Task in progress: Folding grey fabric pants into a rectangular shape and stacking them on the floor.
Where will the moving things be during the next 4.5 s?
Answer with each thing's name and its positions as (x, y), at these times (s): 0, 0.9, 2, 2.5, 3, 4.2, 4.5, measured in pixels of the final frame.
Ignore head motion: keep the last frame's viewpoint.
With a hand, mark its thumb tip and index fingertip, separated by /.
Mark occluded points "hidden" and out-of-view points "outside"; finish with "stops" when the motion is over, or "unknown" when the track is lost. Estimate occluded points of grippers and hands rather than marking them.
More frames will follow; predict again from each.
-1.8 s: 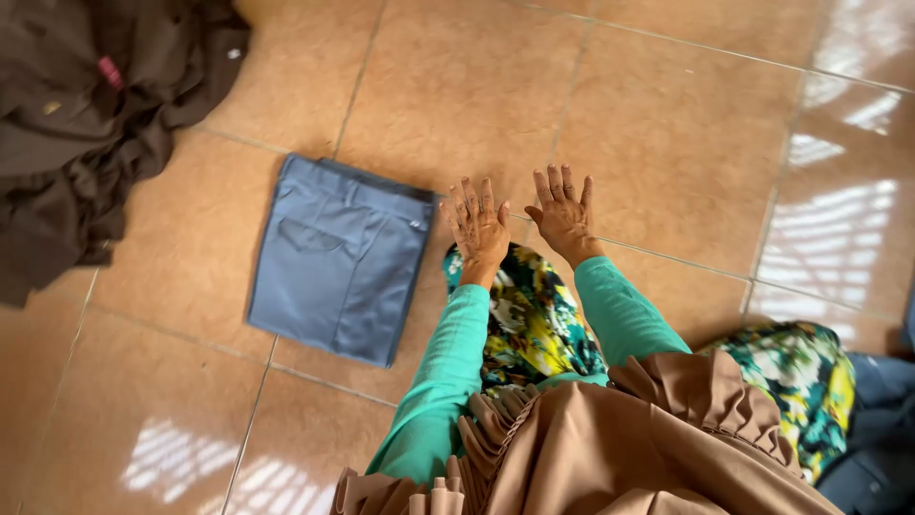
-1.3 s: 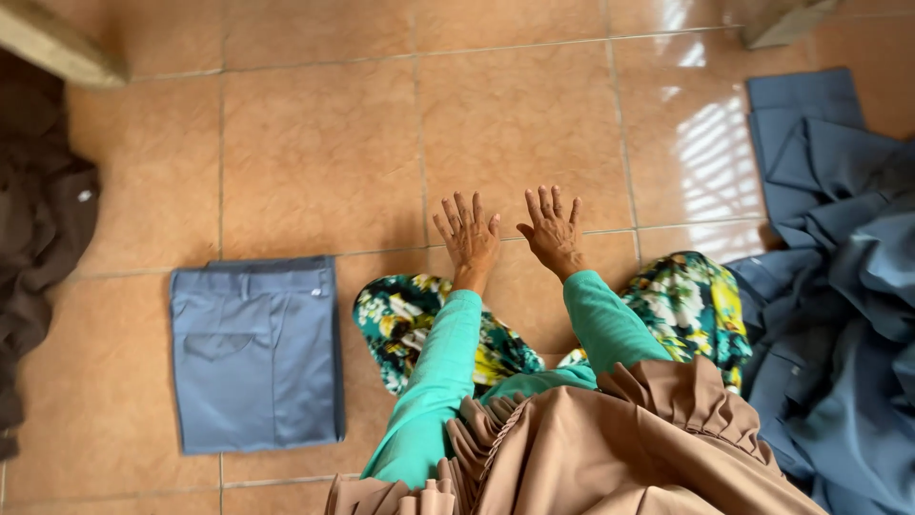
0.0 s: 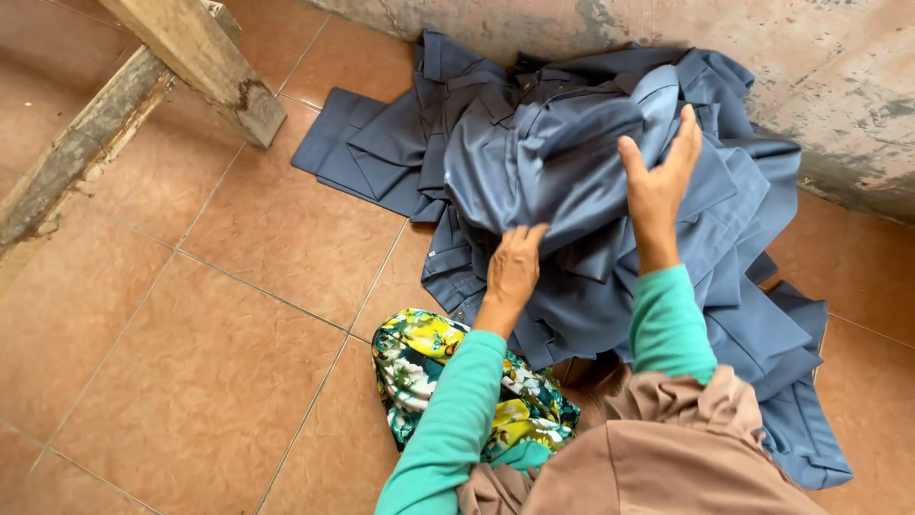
grey fabric pants: (572, 164) (586, 222) (500, 233) (489, 230) (463, 247) (457, 243) (393, 257)
left hand: (536, 243)/(548, 227) (443, 307)/(425, 289) (330, 323)/(333, 318) (328, 385)/(325, 377) (301, 364)/(292, 354) (207, 371)/(193, 367) (159, 415)/(146, 413)
right hand: (622, 143)/(687, 109) (461, 394)/(442, 372) (351, 182)/(355, 182) (370, 253)/(368, 236) (338, 327)/(332, 328) (386, 255)/(391, 251) (381, 206)/(385, 205)

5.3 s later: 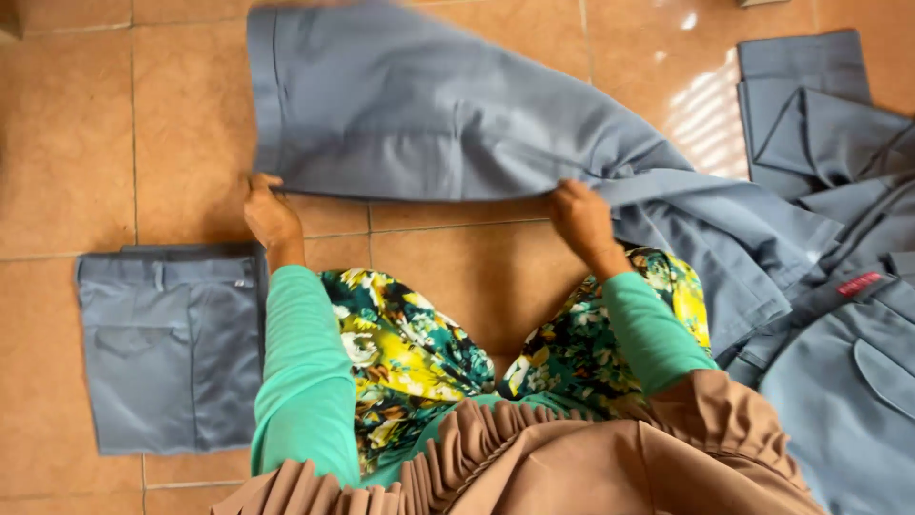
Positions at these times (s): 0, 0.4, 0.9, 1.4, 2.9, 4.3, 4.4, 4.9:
grey fabric pants: (515, 136) (502, 155) (454, 164) (416, 176) (410, 177) (423, 174) (425, 174) (413, 177)
left hand: (273, 196)/(275, 185) (455, 209)/(460, 253) (320, 181)/(333, 204) (280, 201)/(292, 230) (284, 214)/(258, 240) (427, 232)/(415, 199) stops
right hand: (553, 200)/(557, 200) (511, 224)/(515, 223) (517, 240)/(519, 242) (531, 232)/(536, 237) (594, 224)/(581, 211) (575, 207)/(591, 215) (573, 209)/(589, 214) (570, 220)/(592, 214)

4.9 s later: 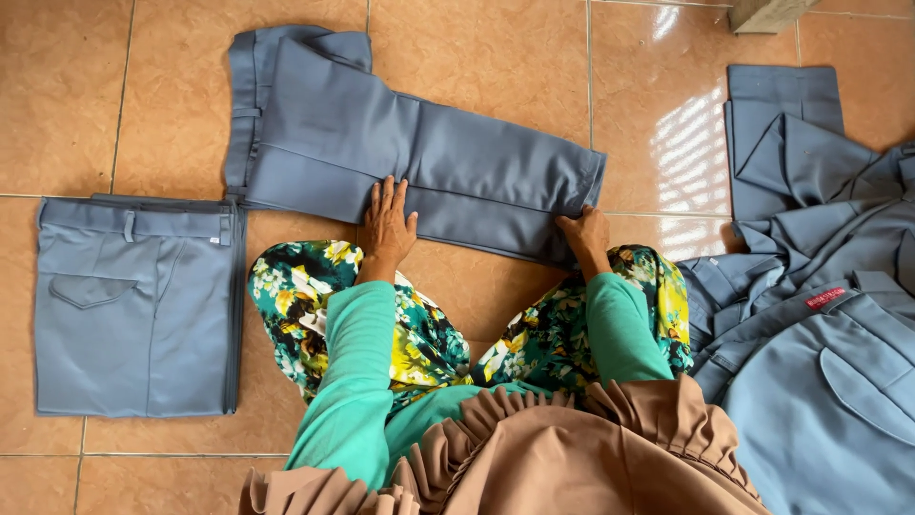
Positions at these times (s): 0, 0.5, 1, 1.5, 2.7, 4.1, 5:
grey fabric pants: (407, 160) (413, 160) (420, 156) (517, 155) (425, 143) (505, 177) (502, 182)
left hand: (414, 215)/(404, 181) (421, 218)/(414, 188) (423, 204)/(415, 176) (591, 215)/(581, 195) (415, 187)/(415, 158) (499, 248)/(507, 241) (448, 230)/(414, 225)
right hand: (557, 219)/(578, 216) (569, 227)/(613, 205) (566, 204)/(581, 192) (763, 143)/(773, 112) (573, 200)/(583, 193) (549, 225)/(552, 191) (544, 233)/(545, 196)

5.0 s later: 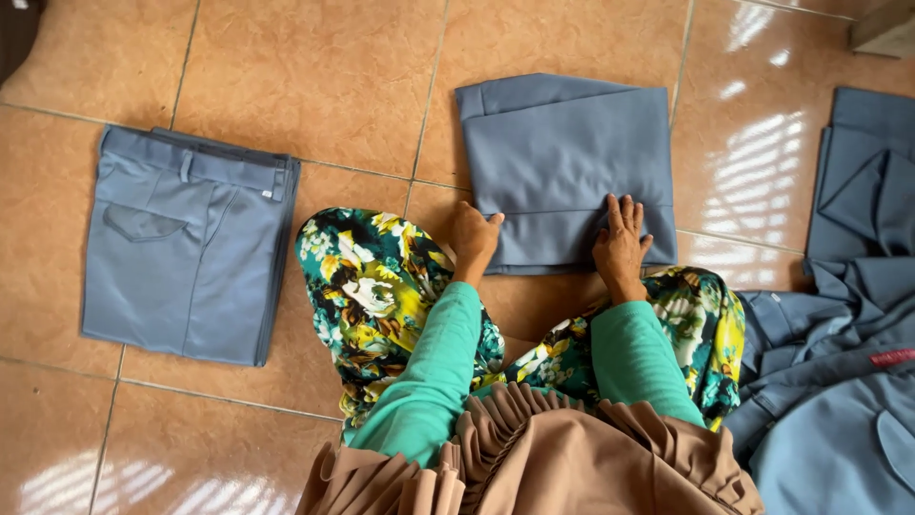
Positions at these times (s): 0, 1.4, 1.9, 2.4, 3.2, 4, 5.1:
grey fabric pants: (568, 175) (511, 155) (514, 156) (527, 182) (133, 255) (159, 256) (171, 266)
left hand: (501, 216)/(465, 205) (564, 204)/(555, 234) (517, 223)/(497, 228) (502, 212)/(484, 201) (159, 317)/(152, 325) (193, 349)/(113, 380) (319, 184)/(284, 165)
right hand: (602, 235)/(611, 197) (554, 234)/(552, 230) (557, 220)/(552, 219) (619, 132)/(625, 126) (219, 171)/(250, 144) (291, 191)/(317, 159) (343, 185)/(339, 142)

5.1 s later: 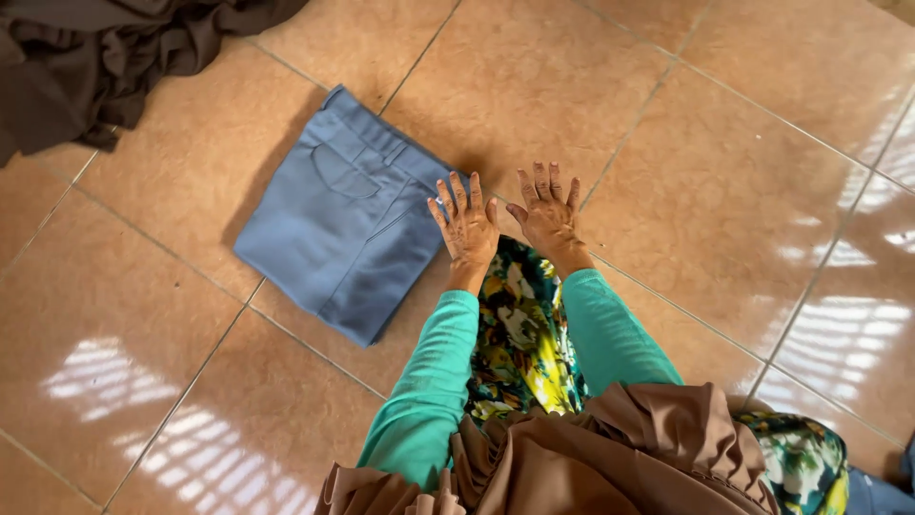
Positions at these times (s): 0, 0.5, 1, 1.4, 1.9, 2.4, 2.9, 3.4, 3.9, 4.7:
left hand: (492, 199)/(472, 173) (563, 213)/(543, 187) (662, 268)/(650, 236) (828, 447)/(843, 415) outside (868, 507)/(831, 487) (852, 491)/(835, 479) (853, 495)/(851, 481) (882, 474)/outside outside
right hand: (508, 207)/(521, 171) (577, 230)/(599, 198) (676, 285)/(709, 265) (846, 460)/(896, 470) outside outside outside outside outside outside

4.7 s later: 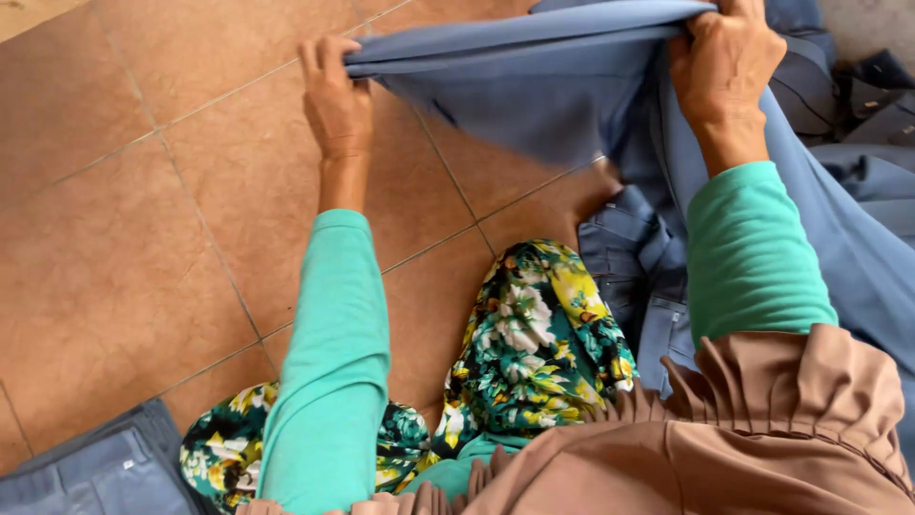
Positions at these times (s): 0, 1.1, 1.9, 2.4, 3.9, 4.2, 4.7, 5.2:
grey fabric pants: (658, 100) (344, 236) (274, 268) (258, 282) (199, 301) (189, 296) (107, 283) (247, 268)
left hand: (356, 76)/(355, 48) (205, 327)/(261, 327) (175, 351)/(177, 385) (316, 296)/(345, 311) (154, 334)/(202, 307) (136, 330)/(189, 305) (44, 272)/(87, 263) (265, 318)/(316, 331)
right hand: (677, 43)/(698, 43) (312, 306)/(320, 301) (404, 279)/(401, 274) (383, 313)/(390, 317) (371, 369)/(373, 333) (390, 335)/(364, 318) (404, 157)/(378, 150) (483, 237)/(462, 233)

